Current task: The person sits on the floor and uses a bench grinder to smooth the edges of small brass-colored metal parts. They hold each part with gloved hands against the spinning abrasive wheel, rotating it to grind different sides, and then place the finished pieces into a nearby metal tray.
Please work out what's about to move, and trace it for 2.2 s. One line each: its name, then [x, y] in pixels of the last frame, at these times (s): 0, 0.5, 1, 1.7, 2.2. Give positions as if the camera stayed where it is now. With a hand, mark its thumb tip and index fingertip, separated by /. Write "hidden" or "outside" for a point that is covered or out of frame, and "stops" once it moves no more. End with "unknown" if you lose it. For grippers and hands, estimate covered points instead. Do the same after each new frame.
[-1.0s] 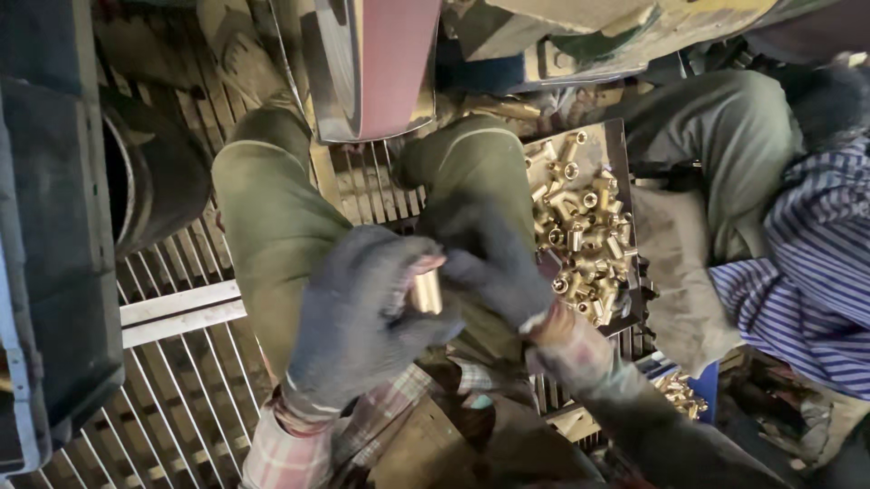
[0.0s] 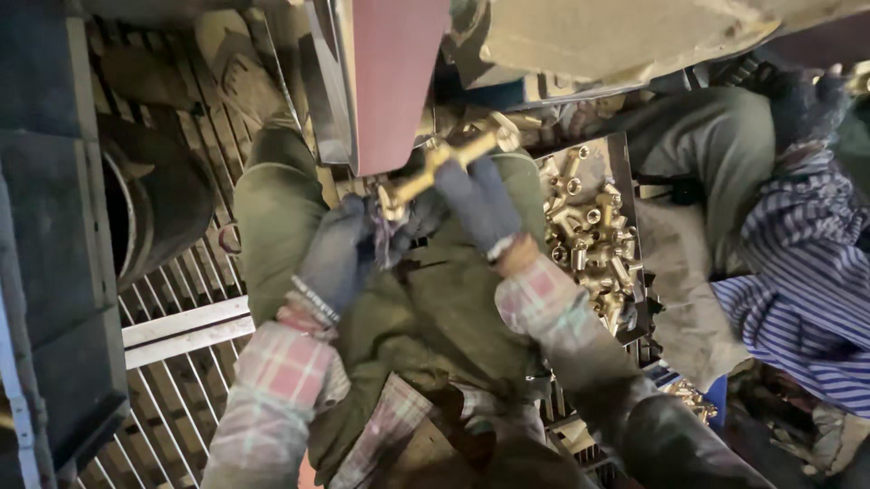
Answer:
long brass pipe fitting: [447, 166] [456, 145] [454, 239] [457, 146] [478, 162]
small purple checked rag: [386, 236] [403, 209] [407, 247] [403, 214] [412, 226]
left hand: [368, 202]/[386, 211] [375, 175]/[403, 187] [403, 264]/[412, 250] [395, 204]/[410, 200] [397, 195]/[408, 208]
right hand: [443, 170]/[436, 174] [454, 125]/[430, 146] [518, 199]/[457, 207] [450, 145]/[446, 144] [480, 165]/[471, 169]

